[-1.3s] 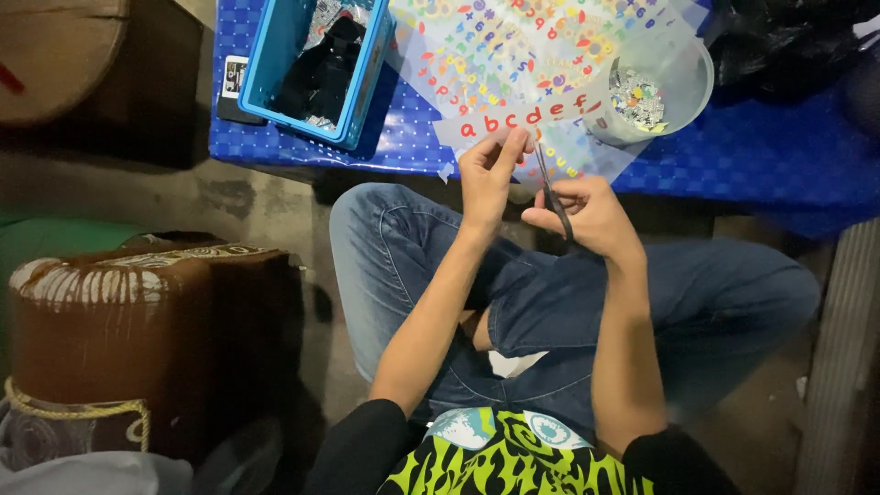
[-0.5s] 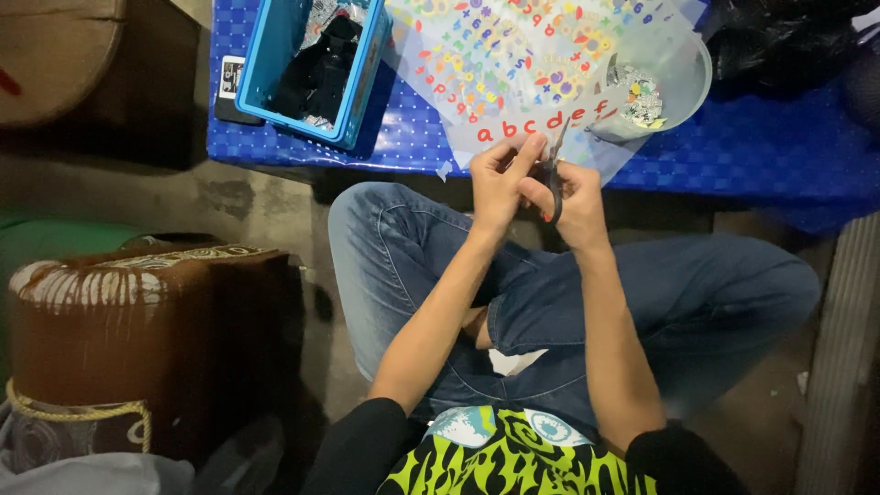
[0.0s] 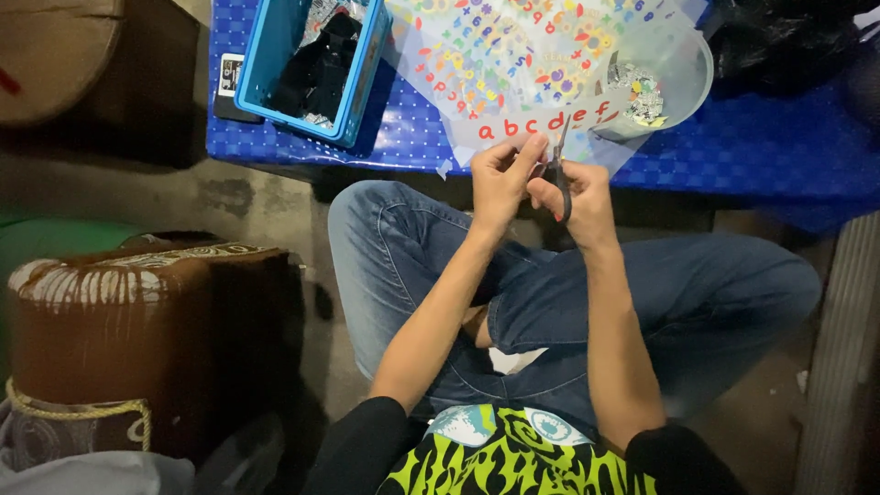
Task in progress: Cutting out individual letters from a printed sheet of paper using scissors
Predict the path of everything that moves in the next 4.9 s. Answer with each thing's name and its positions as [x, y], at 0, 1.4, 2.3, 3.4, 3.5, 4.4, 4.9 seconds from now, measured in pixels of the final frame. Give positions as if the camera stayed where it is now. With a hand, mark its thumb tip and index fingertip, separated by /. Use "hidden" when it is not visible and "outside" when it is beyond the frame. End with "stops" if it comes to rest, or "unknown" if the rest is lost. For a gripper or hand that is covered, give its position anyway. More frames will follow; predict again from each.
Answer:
black-handled scissors: [555, 166] [561, 179] [554, 174] [614, 147] [621, 141] [481, 101] [540, 81]
sheet strip with red letters abcdef: [543, 131] [544, 137] [543, 136] [498, 117] [492, 113] [411, 105] [422, 98]
left hand: [541, 133]/[540, 158] [548, 138]/[541, 164] [543, 139]/[537, 166] [497, 120]/[502, 144] [492, 116]/[497, 131] [406, 103]/[413, 107] [415, 103]/[426, 109]
right hand: [522, 180]/[541, 204] [533, 199]/[553, 209] [525, 190]/[541, 204] [575, 147]/[587, 143] [579, 136]/[597, 132] [486, 112]/[487, 96] [529, 73]/[535, 54]

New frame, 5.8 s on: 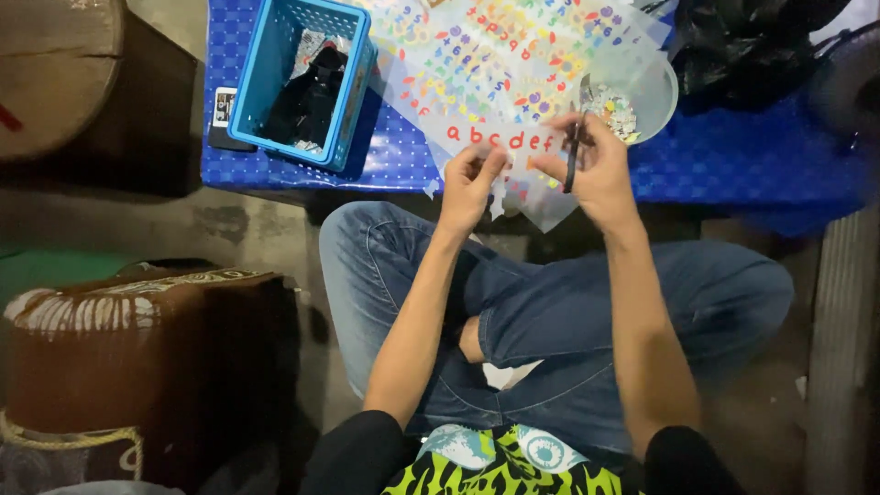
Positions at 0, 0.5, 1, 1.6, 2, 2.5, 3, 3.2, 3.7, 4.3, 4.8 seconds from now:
black-handled scissors: [576, 135] [588, 138] [574, 143] [509, 198] [517, 185] [521, 183] [521, 185] stops
sheet strip with red letters abcdef: [506, 148] [507, 147] [469, 141] [475, 138] [493, 142] [492, 143] [491, 145] [493, 146] [494, 150] [491, 151] [485, 145]
left hand: [505, 153]/[507, 163] [503, 164]/[499, 161] [479, 143]/[488, 159] [480, 150]/[480, 147] [500, 153]/[499, 153] [503, 153]/[505, 162] [506, 154]/[505, 160] [506, 156]/[505, 163] [509, 159]/[508, 169] [508, 160]/[506, 171] [497, 154]/[497, 166]
right hand: [524, 164]/[551, 127] [545, 144]/[572, 132] [535, 148]/[556, 135] [482, 216]/[502, 209] [489, 205]/[515, 212] [492, 202]/[514, 209] [494, 205]/[515, 210] [496, 205]/[514, 205] [499, 209]/[519, 208] [498, 215]/[516, 212] [501, 217]/[513, 206]

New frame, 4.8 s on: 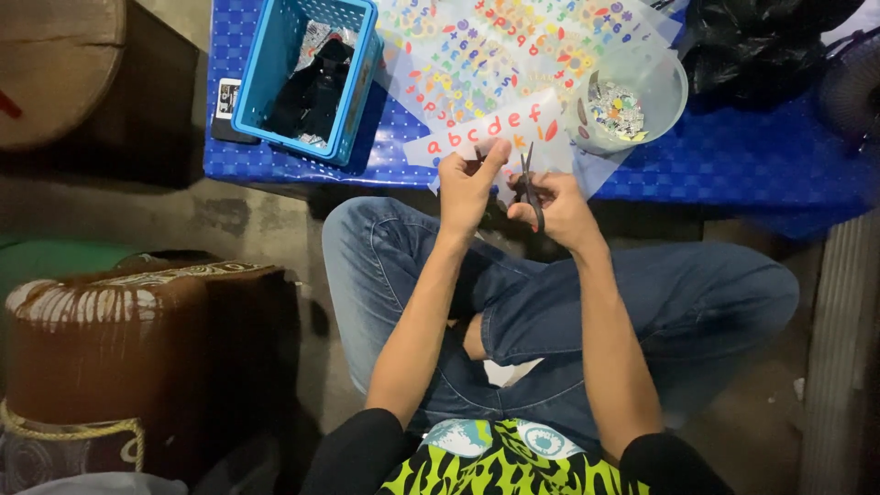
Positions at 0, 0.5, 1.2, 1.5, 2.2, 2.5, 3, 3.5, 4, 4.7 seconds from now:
black-handled scissors: [527, 184] [529, 188] [532, 190] [534, 191] [534, 197] [533, 197] [530, 193] [527, 208] [537, 211] [541, 207]
sheet strip with red letters abcdef: [490, 136] [491, 141] [492, 142] [494, 144] [497, 148] [497, 148] [507, 141] [491, 130] [513, 145] [520, 152]
left hand: [501, 145]/[501, 158] [506, 152]/[503, 158] [507, 151]/[504, 161] [512, 154]/[509, 162] [512, 163]/[507, 173] [509, 163]/[504, 173] [515, 152]/[515, 165] [489, 143]/[498, 155] [503, 156]/[507, 165] [511, 165]/[514, 170]
right hand: [503, 210]/[515, 199] [502, 214]/[520, 210] [504, 219]/[527, 220] [510, 222]/[527, 218] [517, 232]/[536, 226] [516, 232]/[534, 227] [509, 221]/[526, 221] [509, 241]/[530, 233] [521, 250]/[531, 233] [522, 246]/[537, 235]

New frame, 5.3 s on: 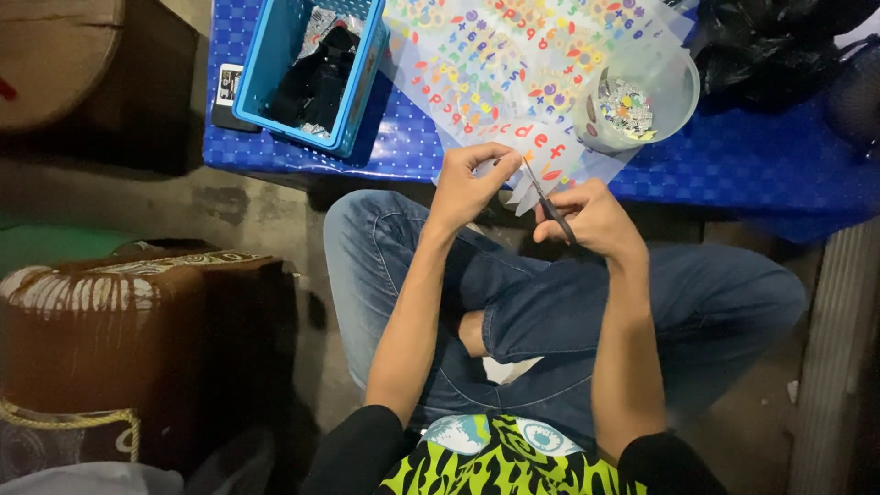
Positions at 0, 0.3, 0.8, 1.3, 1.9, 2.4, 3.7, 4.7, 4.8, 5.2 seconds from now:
right hand: [526, 237]/[543, 227] [527, 239]/[544, 228] [526, 236]/[540, 224] [529, 235]/[539, 225] [528, 236]/[540, 226] [528, 236]/[543, 227] [526, 232]/[542, 228] [517, 224]/[530, 222] stops

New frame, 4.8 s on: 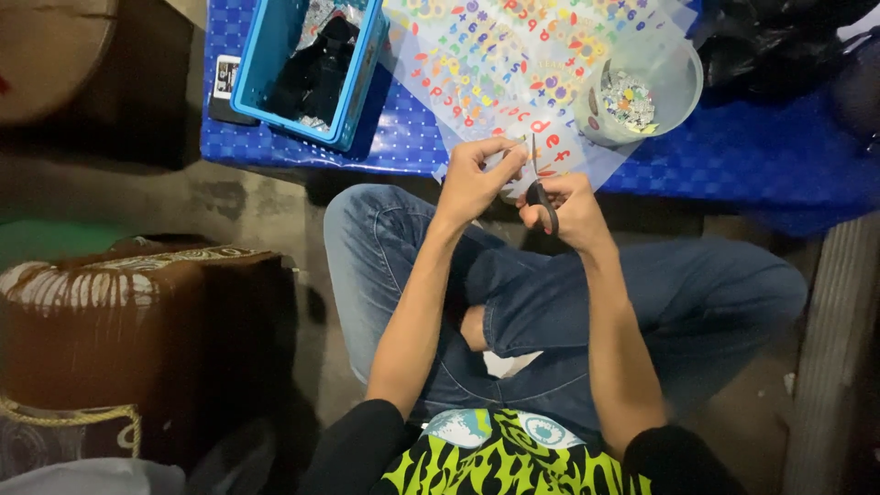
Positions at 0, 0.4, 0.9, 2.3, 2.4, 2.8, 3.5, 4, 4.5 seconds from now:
black-handled scissors: [536, 187] [538, 184] [541, 175] [584, 145] [582, 144] [559, 156] [529, 173] [530, 175] [541, 166]
sheet strip with red letters abcdef: [536, 142] [537, 136] [505, 115] [525, 135] [518, 133] [509, 125] [495, 116] [499, 119] [513, 132]
left hand: [523, 152]/[527, 164] [527, 151]/[530, 161] [493, 121]/[504, 129] [541, 147]/[537, 141] [538, 144]/[534, 140] [510, 132]/[511, 132] [500, 121]/[506, 127] [508, 125]/[507, 122] [526, 142]/[519, 138]
right hand: [515, 219]/[532, 219] [514, 214]/[532, 218] [503, 197]/[518, 175] [543, 153]/[561, 145] [539, 154]/[558, 146] [516, 176]/[535, 166] [499, 193]/[517, 188] [502, 197]/[516, 196] [509, 181]/[530, 192]

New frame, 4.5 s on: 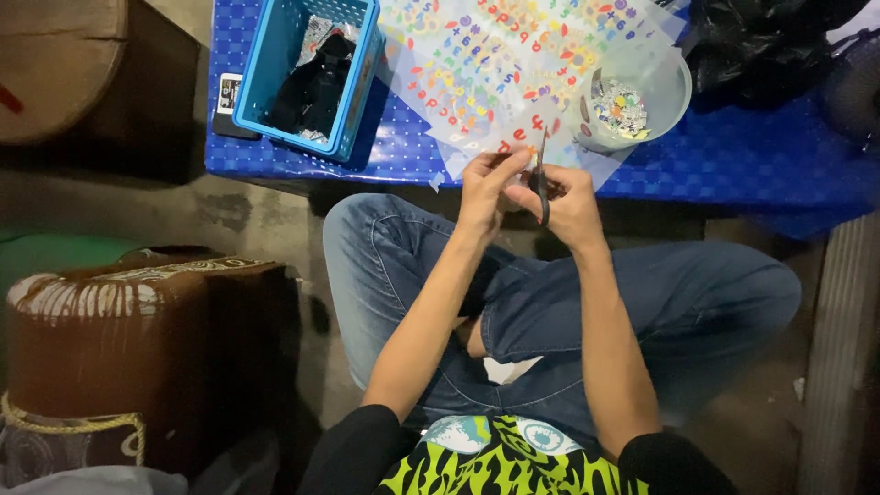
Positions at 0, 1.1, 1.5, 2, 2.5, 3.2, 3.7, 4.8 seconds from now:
black-handled scissors: [539, 175] [549, 152] [566, 150] [589, 145] [535, 211] [528, 185] [531, 171] [524, 172]
sheet strip with red letters abcdef: [512, 143] [533, 183] [542, 193] [476, 147] [464, 146] [494, 136] [493, 140] [489, 145]
left hand: [525, 152]/[518, 148] [523, 171]/[531, 176] [540, 175]/[550, 178] [479, 135]/[478, 143] [470, 123]/[479, 144] [512, 136]/[508, 142] [509, 149]/[497, 142] [510, 139]/[499, 150]
right hand: [508, 190]/[529, 201] [531, 180]/[535, 189] [528, 199]/[527, 174] [567, 147]/[578, 126] [514, 263]/[518, 215] [499, 211]/[510, 189] [505, 203]/[513, 187] [505, 201]/[513, 197]

